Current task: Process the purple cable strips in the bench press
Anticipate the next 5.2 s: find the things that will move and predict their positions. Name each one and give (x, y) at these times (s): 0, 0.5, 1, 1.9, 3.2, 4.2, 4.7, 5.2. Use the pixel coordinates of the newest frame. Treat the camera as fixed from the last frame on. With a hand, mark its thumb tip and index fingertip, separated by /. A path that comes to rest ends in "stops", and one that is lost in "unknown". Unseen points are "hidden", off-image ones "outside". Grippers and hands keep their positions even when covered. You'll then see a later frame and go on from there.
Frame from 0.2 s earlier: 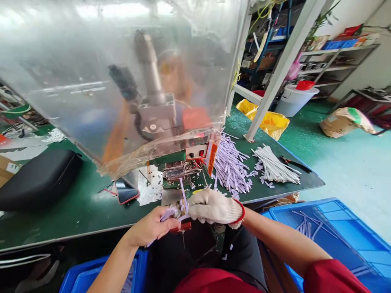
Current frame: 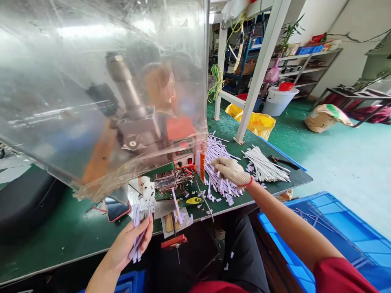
bundle of purple cable strips: (137, 234) (169, 207) (141, 239) (131, 254) (163, 210) (131, 257) (147, 231) (149, 231)
purple cable strip: (177, 206) (178, 208) (153, 221) (147, 233) hidden hidden hidden hidden
purple cable strip: hidden hidden (198, 208) (176, 210) (171, 209) (144, 237) hidden hidden
left hand: (153, 217)/(155, 221) (179, 199)/(178, 207) (152, 220)/(154, 234) (146, 234)/(151, 241) (173, 196)/(174, 206) (144, 235)/(147, 248) (165, 229)/(163, 238) (160, 213)/(155, 223)
right hand: (213, 167)/(210, 168) (211, 160)/(209, 157) (190, 198)/(197, 205) (170, 193)/(175, 199) (217, 163)/(219, 168) (169, 194)/(172, 204) (170, 215)/(177, 219) (217, 160)/(219, 161)

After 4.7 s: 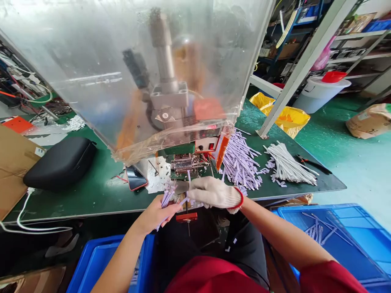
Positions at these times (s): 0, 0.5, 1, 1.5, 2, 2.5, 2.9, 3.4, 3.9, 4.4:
bundle of purple cable strips: (165, 203) (166, 204) (175, 192) (148, 212) (151, 218) (169, 201) (155, 204) (181, 193) (163, 202) (147, 221)
purple cable strip: (190, 186) (190, 186) (185, 189) (160, 204) (160, 205) hidden hidden hidden hidden hidden
purple cable strip: hidden hidden (249, 147) (193, 190) (191, 188) (191, 187) (191, 187) (191, 188) (175, 189) (157, 202)
purple cable strip: hidden hidden hidden hidden hidden hidden hidden hidden (241, 180) (192, 190)
left hand: (181, 205)/(178, 212) (177, 191)/(171, 198) (188, 181)/(186, 190) (161, 200)/(162, 205) (160, 203)/(162, 209) (182, 205)/(176, 209) (172, 198)/(170, 204) (192, 184)/(194, 186) (175, 189)/(172, 199) (156, 204)/(157, 213)
right hand: (188, 194)/(193, 198) (236, 151)/(238, 152) (244, 156)/(244, 156) (188, 181)/(190, 194) (187, 181)/(187, 192) (196, 189)/(196, 190) (227, 169)/(225, 174) (234, 147)/(237, 150) (239, 168)/(239, 179) (189, 180)/(193, 188)

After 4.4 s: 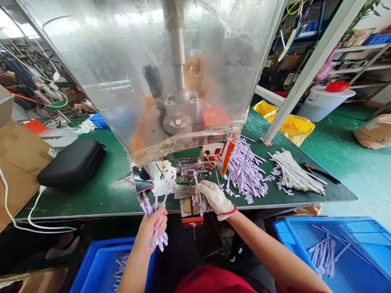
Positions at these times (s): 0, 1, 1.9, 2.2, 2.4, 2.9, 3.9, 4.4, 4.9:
bundle of purple cable strips: (155, 222) (159, 217) (177, 200) (182, 195) (173, 204) (153, 222) (183, 212) (179, 203) (175, 198)
purple cable strip: (164, 203) (176, 203) hidden hidden hidden hidden hidden hidden hidden
purple cable strip: (199, 194) (196, 195) (192, 194) (191, 193) (185, 200) (164, 211) hidden hidden hidden
purple cable strip: hidden hidden hidden (249, 177) (217, 203) (195, 191) (197, 191) (197, 191) (185, 194)
left hand: (164, 206)/(164, 215) (174, 207)/(172, 217) unknown
right hand: (196, 183)/(199, 191) (194, 179)/(197, 185) (241, 158)/(242, 159) (246, 166)/(246, 171) (211, 189)/(213, 199) (193, 181)/(195, 189) (207, 214)/(209, 221) (239, 164)/(242, 164) (241, 164)/(242, 163)

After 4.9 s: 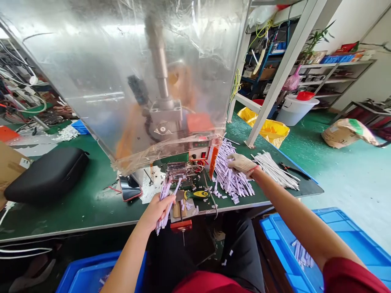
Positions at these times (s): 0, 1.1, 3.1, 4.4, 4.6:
bundle of purple cable strips: (164, 203) (148, 229) (147, 218) (149, 220) (160, 209)
purple cable strip: (173, 199) (159, 211) hidden hidden hidden
purple cable strip: hidden (185, 197) (159, 202) (165, 205) hidden
purple cable strip: hidden hidden (234, 176) (185, 200) (184, 197)
left hand: (175, 194)/(172, 204) (159, 212)/(158, 225) (159, 203)/(158, 213) (163, 207)/(162, 220) (171, 211)/(162, 224)
right hand: (226, 167)/(228, 166) (181, 185)/(182, 197) (226, 168)/(225, 169) (182, 184)/(186, 192) (181, 198)/(182, 195)

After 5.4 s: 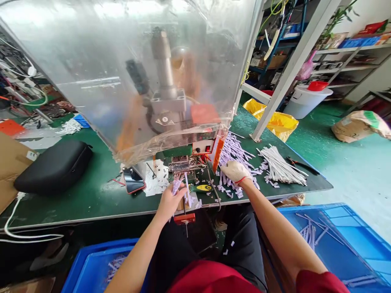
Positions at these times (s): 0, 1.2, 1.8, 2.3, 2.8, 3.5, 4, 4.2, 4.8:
bundle of purple cable strips: (176, 194) (149, 222) (156, 209) (141, 213) (176, 194) (147, 224) (156, 213) (169, 209) (156, 204)
purple cable strip: (188, 189) (156, 203) (174, 199) hidden hidden hidden hidden hidden hidden
purple cable strip: hidden (187, 189) (184, 191) (185, 190) (182, 188) (156, 207) (173, 198) hidden hidden
left hand: (187, 187)/(184, 190) (158, 203)/(158, 214) (171, 204)/(166, 216) (161, 204)/(157, 214) (185, 184)/(184, 192) (158, 204)/(158, 216) (170, 205)/(167, 216) (178, 212)/(173, 221) (167, 195)/(161, 206)
right hand: (222, 167)/(225, 171) (184, 178)/(187, 184) (187, 186)/(188, 182) (227, 179)/(228, 184) unknown

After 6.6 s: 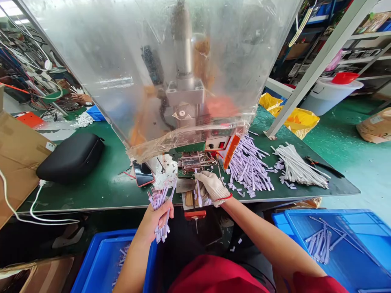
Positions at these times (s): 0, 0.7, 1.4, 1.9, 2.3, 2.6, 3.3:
bundle of purple cable strips: (160, 214) (164, 206) (181, 193) (160, 215) (159, 216) (161, 214) (169, 212)
purple cable strip: (198, 187) (200, 186) (193, 186) (168, 203) (168, 199) (174, 195) hidden
left hand: (171, 200)/(171, 213) (180, 202)/(176, 209) (193, 185)/(182, 197) (169, 199)/(169, 199) (167, 198)/(166, 207) (173, 198)/(171, 205) (183, 210)/(180, 213)
right hand: (195, 174)/(198, 180) (238, 183)/(234, 187) (256, 172)/(259, 175) (197, 177)/(201, 186) (195, 174)/(197, 183) (195, 174)/(198, 182) (235, 193)/(235, 198)

